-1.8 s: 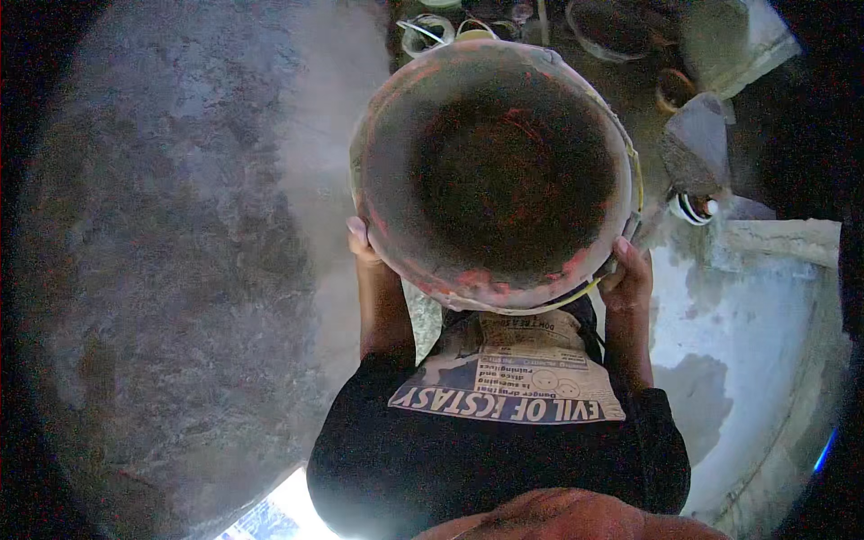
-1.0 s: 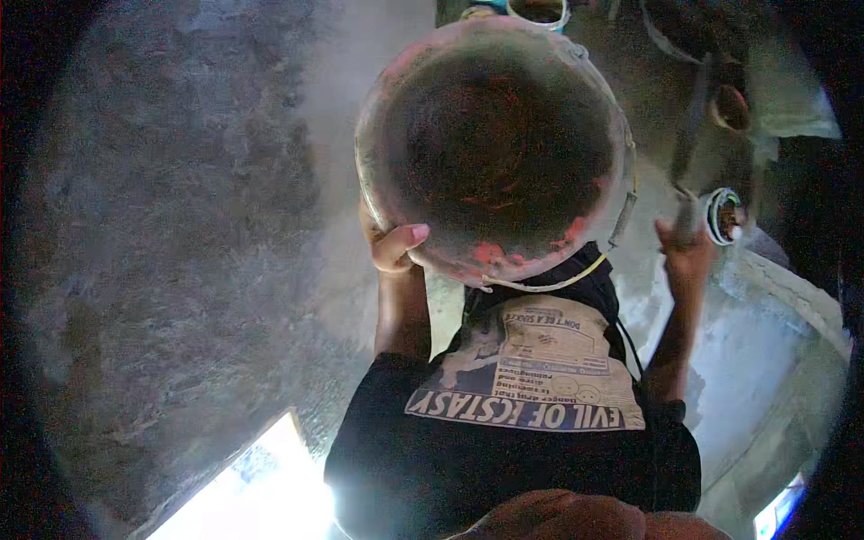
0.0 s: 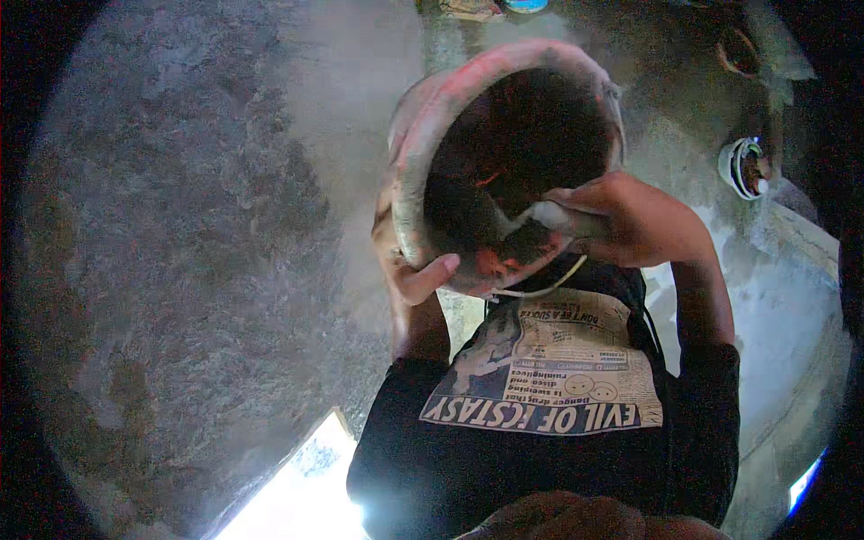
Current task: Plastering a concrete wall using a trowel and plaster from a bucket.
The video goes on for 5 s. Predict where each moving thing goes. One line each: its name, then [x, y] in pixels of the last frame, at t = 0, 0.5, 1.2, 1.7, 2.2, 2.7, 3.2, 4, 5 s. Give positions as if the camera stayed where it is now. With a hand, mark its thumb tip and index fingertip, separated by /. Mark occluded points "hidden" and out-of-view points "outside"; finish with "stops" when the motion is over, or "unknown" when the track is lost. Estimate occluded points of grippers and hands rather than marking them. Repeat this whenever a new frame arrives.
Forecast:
plaster-coated red bucket: [505, 167] [456, 131] [374, 93] [348, 85] [334, 72] [317, 63] [310, 59] [297, 61] [293, 62]
pointed metal trowel with pale handle: [493, 219] [572, 139] outside outside hidden hidden hidden hidden hidden
left hand: [444, 265]/[415, 172] [401, 191]/[369, 140] [340, 156]/[327, 136] [321, 141]/[305, 123] [306, 127]/[297, 119] [296, 115]/[281, 110] [294, 109]/[274, 103] [285, 110]/[256, 104] [280, 106]/[255, 104]
right hand: [577, 251]/[549, 208] [653, 199]/[627, 178] [444, 5]/outside outside unknown

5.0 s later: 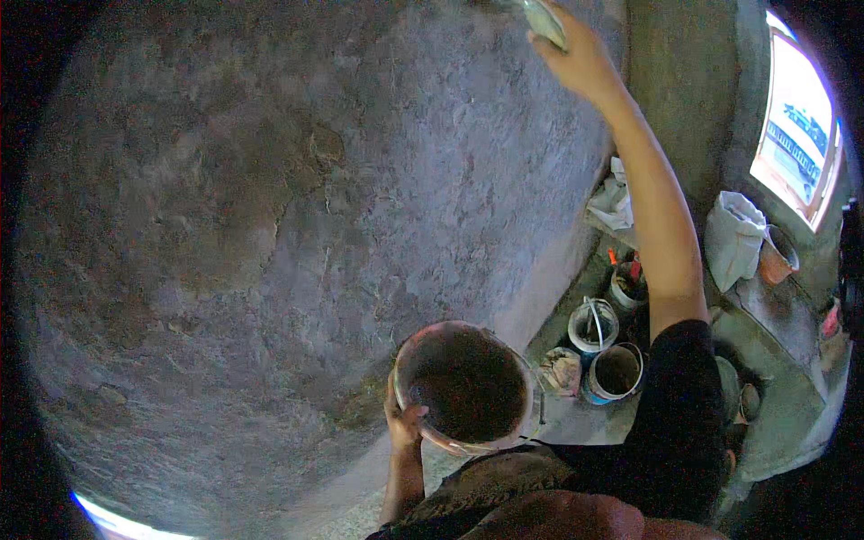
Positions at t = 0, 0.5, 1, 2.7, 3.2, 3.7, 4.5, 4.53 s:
plaster-coated red bucket: [463, 386] [462, 385] [463, 387] [449, 395] [457, 400] [487, 412] [527, 450] [524, 448]
pointed metal trowel with pale handle: [517, 5] [510, 6] [528, 2] [531, 153] [596, 445] [527, 456] [508, 460] [506, 459]
left hand: [426, 413]/[404, 368] [426, 411]/[404, 369] [425, 411]/[400, 369] [409, 420]/[384, 385] [405, 426]/[406, 388] [429, 429]/[442, 390] [476, 466]/[499, 434] [471, 467]/[494, 436]
right hand: [534, 37]/outside [527, 40]/outside [533, 20]/outside [567, 205]/[578, 183] [596, 486]/[607, 479] [590, 478]/[602, 455] [543, 498]/[555, 464] [541, 498]/[552, 464]

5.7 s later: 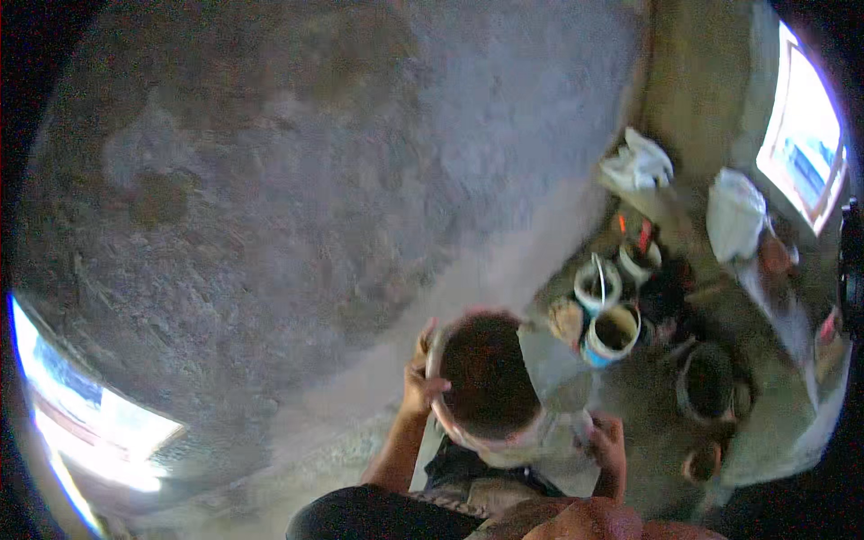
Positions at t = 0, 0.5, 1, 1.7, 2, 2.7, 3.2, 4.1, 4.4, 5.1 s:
plaster-coated red bucket: [487, 379] [466, 343] [450, 322] [472, 284] [465, 268] [463, 270] [462, 275] [460, 285] stops
pointed metal trowel with pale handle: [559, 379] [510, 300] [536, 190] [511, 21] [499, 15] outside [496, 16] outside [481, 20] [497, 24]
left hand: [445, 388]/[442, 353] [423, 352]/[427, 326] [410, 325]/[406, 301] [433, 292]/[419, 270] [432, 280]/[413, 254] [434, 281]/[414, 254] [436, 289]/[411, 258] [432, 302]/[409, 266] [436, 293]/[412, 261] [435, 300]/[411, 269]
right hand: [587, 430]/[582, 419] [537, 363]/[534, 347] [550, 264]/[550, 244] [541, 64]/[552, 46] [537, 57]/[545, 36] [545, 39]/[553, 19] [545, 61]/[549, 38] [560, 20]/[567, 0] [530, 61]/[534, 36] [545, 62]/[548, 36]

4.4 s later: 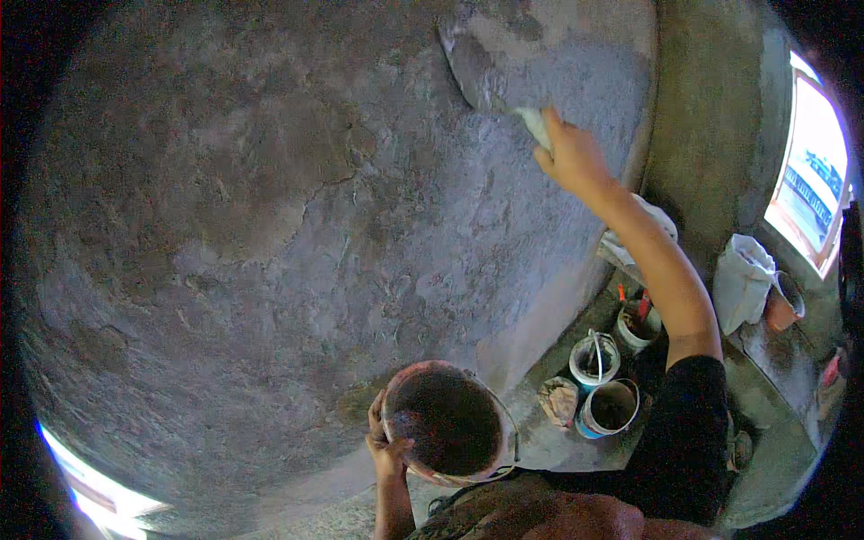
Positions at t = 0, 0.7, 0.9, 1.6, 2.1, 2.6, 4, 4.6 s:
plaster-coated red bucket: [444, 423] [441, 424] [445, 423] [448, 420] [451, 419] [450, 421] [445, 435] [449, 470]
pointed metal trowel with pale handle: [479, 84] [500, 89] [531, 27] [503, 71] [484, 73] [497, 47] [572, 467] [669, 466]
left hand: [412, 438]/[386, 394] [411, 442]/[384, 400] [414, 440]/[386, 397] [414, 436]/[389, 398] [420, 440]/[390, 395] [416, 440]/[400, 404] [372, 450]/[367, 432] [387, 468]/[408, 432]
right hand: [541, 145]/[549, 108] [560, 145]/[567, 108] [567, 90]/[577, 59] [562, 131]/[566, 99] [545, 138]/[552, 105] [542, 114]/[552, 77] [561, 499]/[559, 504] [622, 527]/[645, 515]

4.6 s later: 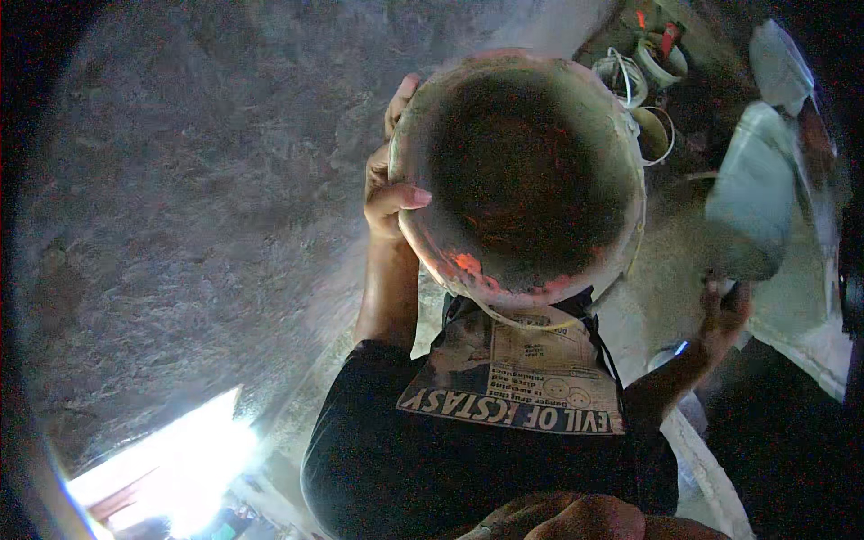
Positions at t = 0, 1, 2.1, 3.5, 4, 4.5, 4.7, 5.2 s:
plaster-coated red bucket: [514, 180] [642, 204] [547, 166] [505, 103] [510, 99] [517, 104] [514, 110] [520, 97]
pointed metal trowel with pale handle: [749, 209] [585, 216] [651, 64] hidden hidden hidden hidden hidden
left hand: [420, 201]/[435, 134] [589, 245]/[595, 168] [505, 195]/[447, 129] [470, 130]/[400, 92] [466, 132]/[443, 94] [485, 119]/[418, 84] [473, 133]/[427, 95] [477, 124]/[448, 80]
right hand: [706, 278]/[726, 267] [642, 243]/[632, 216] [677, 158]/[666, 126] unknown

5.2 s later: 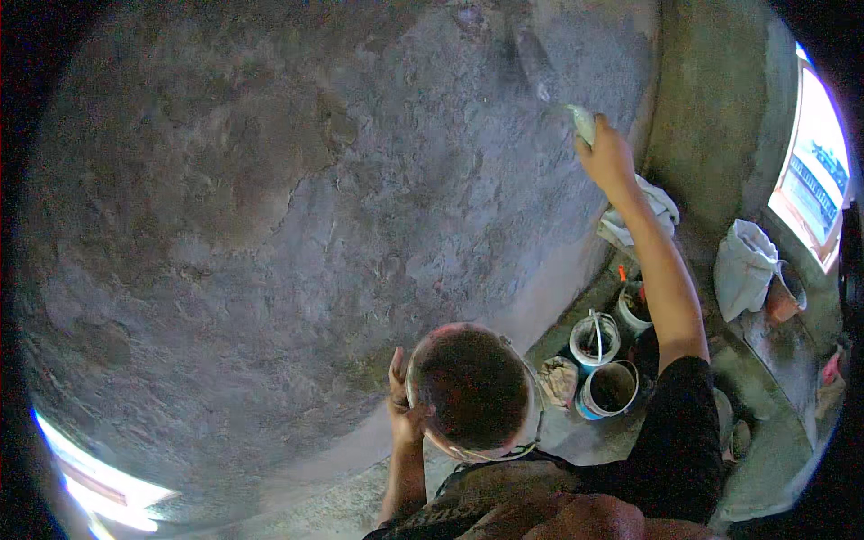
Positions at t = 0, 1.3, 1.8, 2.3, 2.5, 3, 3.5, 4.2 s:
plaster-coated red bucket: [471, 390] [464, 392] [465, 393] [469, 394] [461, 397] [451, 405] [498, 409] [552, 445]
pointed metal trowel with pale handle: [543, 78] [450, 83] [474, 101] [469, 112] [470, 177] hidden hidden [610, 430]
left hand: [434, 407]/[424, 368] [431, 411]/[395, 363] [431, 410]/[404, 366] [433, 410]/[396, 362] [425, 413]/[408, 376] [427, 418]/[390, 376] [468, 405]/[472, 381] [505, 439]/[510, 425]
right hand: [578, 136]/[594, 121] [516, 138]/[526, 116] [536, 153]/[544, 129] [522, 172]/[533, 150] [536, 224]/[547, 202] [570, 377]/[577, 370] [552, 449]/[550, 444] [604, 449]/[592, 452]

